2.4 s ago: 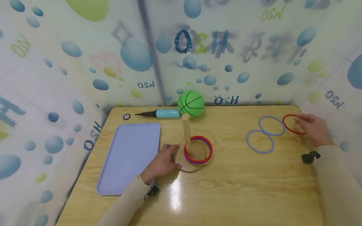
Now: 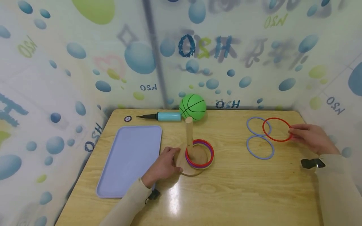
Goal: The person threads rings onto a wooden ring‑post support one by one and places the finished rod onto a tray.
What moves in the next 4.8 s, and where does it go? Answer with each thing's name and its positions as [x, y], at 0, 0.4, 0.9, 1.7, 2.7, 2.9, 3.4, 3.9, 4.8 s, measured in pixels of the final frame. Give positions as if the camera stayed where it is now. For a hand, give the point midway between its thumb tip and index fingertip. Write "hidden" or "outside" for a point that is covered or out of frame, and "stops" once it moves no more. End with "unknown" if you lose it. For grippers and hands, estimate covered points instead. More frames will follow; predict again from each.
red plastic ring: [277, 129] [274, 124] [263, 120] [232, 114] [195, 132] [195, 134] [200, 142] [200, 147] [200, 152]
right hand: [285, 129] [285, 123] [275, 117] [245, 109] [204, 124] [205, 127] [208, 134] [208, 140] [207, 144]

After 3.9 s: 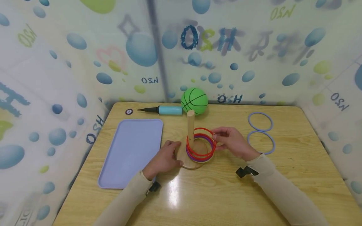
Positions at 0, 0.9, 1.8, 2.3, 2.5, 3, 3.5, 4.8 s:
right hand: [209, 135] [208, 139] [230, 132] [251, 128] [257, 127] [266, 132] [266, 135] [266, 136]

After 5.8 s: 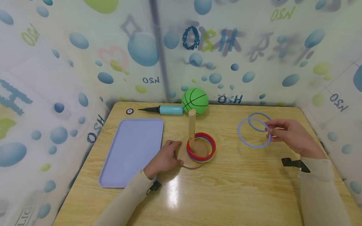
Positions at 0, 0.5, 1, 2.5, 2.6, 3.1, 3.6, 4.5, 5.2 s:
blue plastic ring: [254, 133] [252, 121] [241, 113] [197, 127] [197, 129] [201, 137] [201, 142] [201, 146] [201, 146]
right hand: [263, 128] [262, 117] [254, 108] [206, 120] [207, 122] [210, 130] [210, 135] [211, 137] [226, 126]

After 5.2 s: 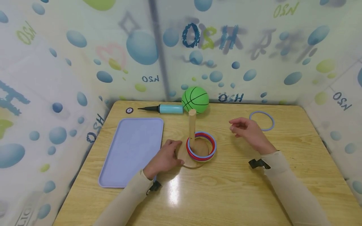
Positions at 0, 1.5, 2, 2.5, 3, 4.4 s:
blue plastic ring: [262, 121] [262, 121] [262, 122] [260, 124] [256, 121] [248, 106]
right hand: [227, 125] [264, 110] [266, 116] [265, 119] [263, 118] [261, 103]

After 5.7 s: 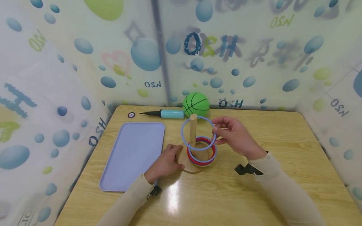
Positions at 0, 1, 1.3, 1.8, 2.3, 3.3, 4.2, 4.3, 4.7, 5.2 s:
blue plastic ring: [199, 133] [203, 144] [202, 147] stops
right hand: [209, 127] [211, 137] [210, 139] [210, 141] [210, 141] [201, 134] [188, 138] stops

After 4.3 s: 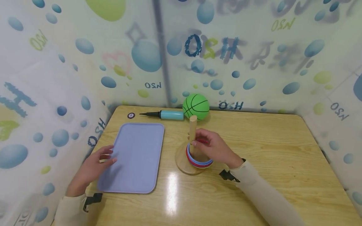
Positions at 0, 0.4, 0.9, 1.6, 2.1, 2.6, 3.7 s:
red plastic ring: [200, 153] [200, 153] [200, 153] [193, 148] [177, 142] [157, 139] [136, 145]
blue plastic ring: [201, 152] [201, 152] [201, 152] [194, 146] [178, 140] [157, 137] [136, 142]
blue plastic ring: [201, 151] [201, 151] [201, 151] [194, 145] [178, 139] [157, 135] [136, 141]
wooden ring post with stacked rings: [192, 149] [192, 150] [192, 150] [185, 144] [168, 138] [147, 136] [125, 142]
left hand: [112, 152] [109, 154] [105, 156] stops
right hand: [188, 140] [188, 140] [187, 139] [178, 132] [159, 125] [135, 123] [112, 128]

